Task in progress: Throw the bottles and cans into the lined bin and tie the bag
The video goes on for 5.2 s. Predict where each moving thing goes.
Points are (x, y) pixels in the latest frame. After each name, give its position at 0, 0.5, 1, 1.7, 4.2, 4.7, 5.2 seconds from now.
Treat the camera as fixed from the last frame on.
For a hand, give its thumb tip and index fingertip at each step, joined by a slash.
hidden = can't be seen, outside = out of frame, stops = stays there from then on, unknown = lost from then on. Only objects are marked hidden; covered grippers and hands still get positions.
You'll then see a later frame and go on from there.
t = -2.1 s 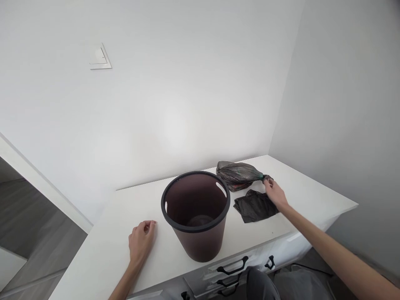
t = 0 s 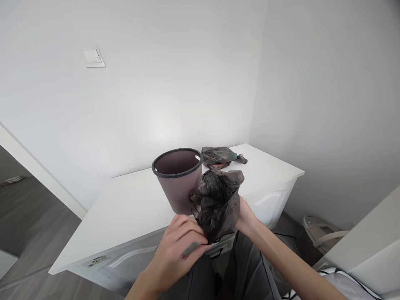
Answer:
dark plastic bin liner: (217, 203) (222, 213) (223, 219) (218, 233) (181, 171) (178, 168) (179, 172)
left hand: (206, 241)/(206, 245) (192, 219)/(193, 200) (187, 182)/(192, 182) (186, 178)/(184, 190) (188, 167)/(188, 164) (167, 142)/(168, 141) (156, 168)/(161, 157)

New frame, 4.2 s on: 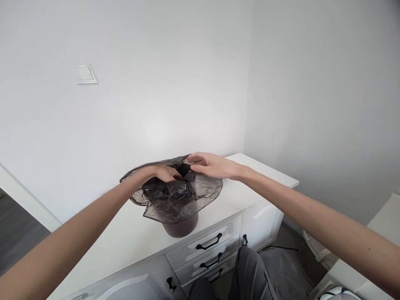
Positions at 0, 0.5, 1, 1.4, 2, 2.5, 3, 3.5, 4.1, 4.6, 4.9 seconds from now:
mauve plastic waste bin: (178, 204) (178, 204) (178, 204) (174, 203) (166, 200) (175, 198) (227, 183) (243, 174) stops
dark plastic bin liner: (175, 190) (173, 186) (174, 190) (173, 193) (167, 197) (174, 193) (228, 176) (244, 167) stops
left hand: (183, 186)/(183, 181) (159, 161)/(162, 158) (148, 190)/(154, 175) (164, 211)/(167, 192) (166, 234)/(162, 215) (165, 232)/(162, 215) (163, 229)/(163, 216) (163, 228)/(163, 215) (161, 223)/(160, 212) (163, 217)/(161, 207) unknown
right hand: (191, 171)/(185, 162) (181, 155)/(180, 163) (188, 179)/(191, 166) (184, 210)/(187, 176) (188, 198)/(182, 178) (174, 195)/(171, 194) (227, 177)/(225, 176) (230, 179)/(227, 166) (202, 207)/(204, 198) unknown

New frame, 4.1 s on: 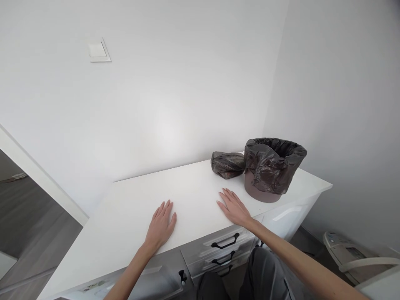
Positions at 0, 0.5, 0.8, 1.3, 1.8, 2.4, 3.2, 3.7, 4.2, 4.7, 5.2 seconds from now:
filled dark translucent trash bag: (227, 164) (227, 164) (227, 164) (227, 164) (227, 164) (227, 164) (228, 163) (227, 163) (220, 173) (211, 187) (214, 184)

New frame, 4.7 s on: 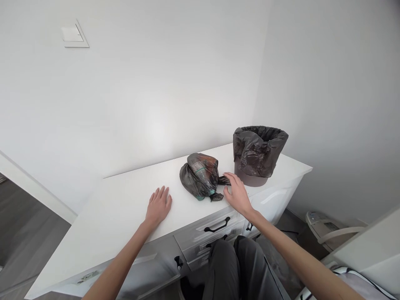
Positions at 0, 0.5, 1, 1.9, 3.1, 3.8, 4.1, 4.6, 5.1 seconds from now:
filled dark translucent trash bag: (200, 176) (203, 172) (209, 169) (191, 191) (195, 192) (195, 194) (195, 196) (195, 198) (193, 199)
left hand: (170, 197)/(169, 188) (212, 201)/(218, 190) (209, 187)/(210, 180) unknown
right hand: (225, 187)/(221, 176) (220, 189)/(217, 187) (220, 181)/(218, 181) (192, 188)/(187, 182) (212, 187)/(212, 185) (203, 186)/(203, 187) (198, 195)/(194, 188) (207, 183)/(209, 182) (207, 175)/(208, 174)

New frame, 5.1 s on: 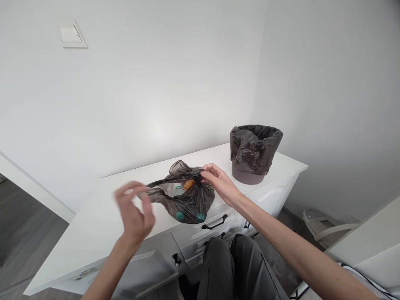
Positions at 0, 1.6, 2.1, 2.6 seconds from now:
filled dark translucent trash bag: (189, 195) (180, 194) stops
clear plastic bottle with teal cap: hidden (87, 168) (111, 180) (122, 176)

